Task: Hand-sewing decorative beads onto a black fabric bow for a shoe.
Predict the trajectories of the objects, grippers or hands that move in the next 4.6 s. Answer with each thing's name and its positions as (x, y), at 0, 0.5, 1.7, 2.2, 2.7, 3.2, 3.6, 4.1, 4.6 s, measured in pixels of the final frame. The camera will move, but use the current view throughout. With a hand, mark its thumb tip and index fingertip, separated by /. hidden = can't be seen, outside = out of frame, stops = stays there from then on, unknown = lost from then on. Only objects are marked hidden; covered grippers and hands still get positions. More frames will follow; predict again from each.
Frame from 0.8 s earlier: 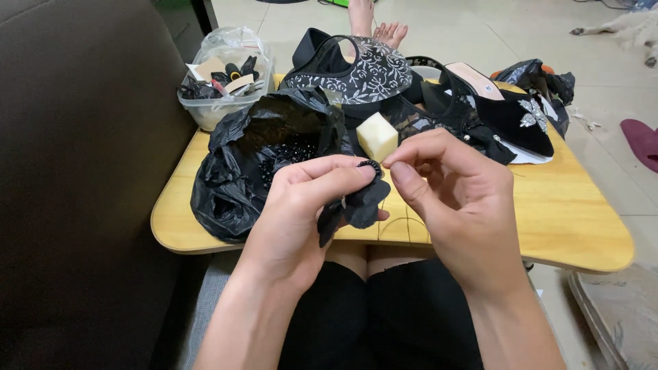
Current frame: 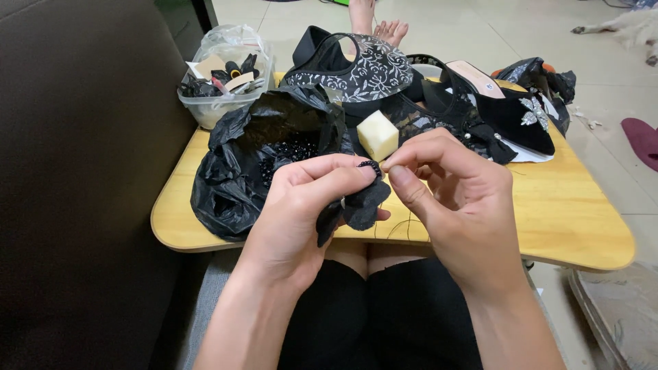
black beaded fabric bow: (355, 200) (359, 200) (279, 205) (293, 210) (326, 217) (316, 219) (291, 220) (289, 222) (292, 215)
sewing needle with black thread: (382, 165) (380, 164) (518, 116) (398, 165) (361, 198) (428, 167) (477, 148) (473, 149) (456, 151)
left hand: (361, 174)/(379, 176) (362, 172)/(377, 173) (279, 193)/(279, 189) (278, 195)/(287, 197) (320, 203)/(317, 201) (308, 203)/(308, 206) (282, 202)/(286, 205) (280, 205)/(284, 206) (291, 193)/(295, 192)
right hand: (391, 179)/(389, 172) (388, 180)/(385, 166) (537, 111)/(530, 112) (402, 177)/(401, 155) (369, 197)/(361, 209) (437, 168)/(429, 181) (477, 150)/(466, 158) (470, 152)/(462, 157) (470, 143)/(445, 156)

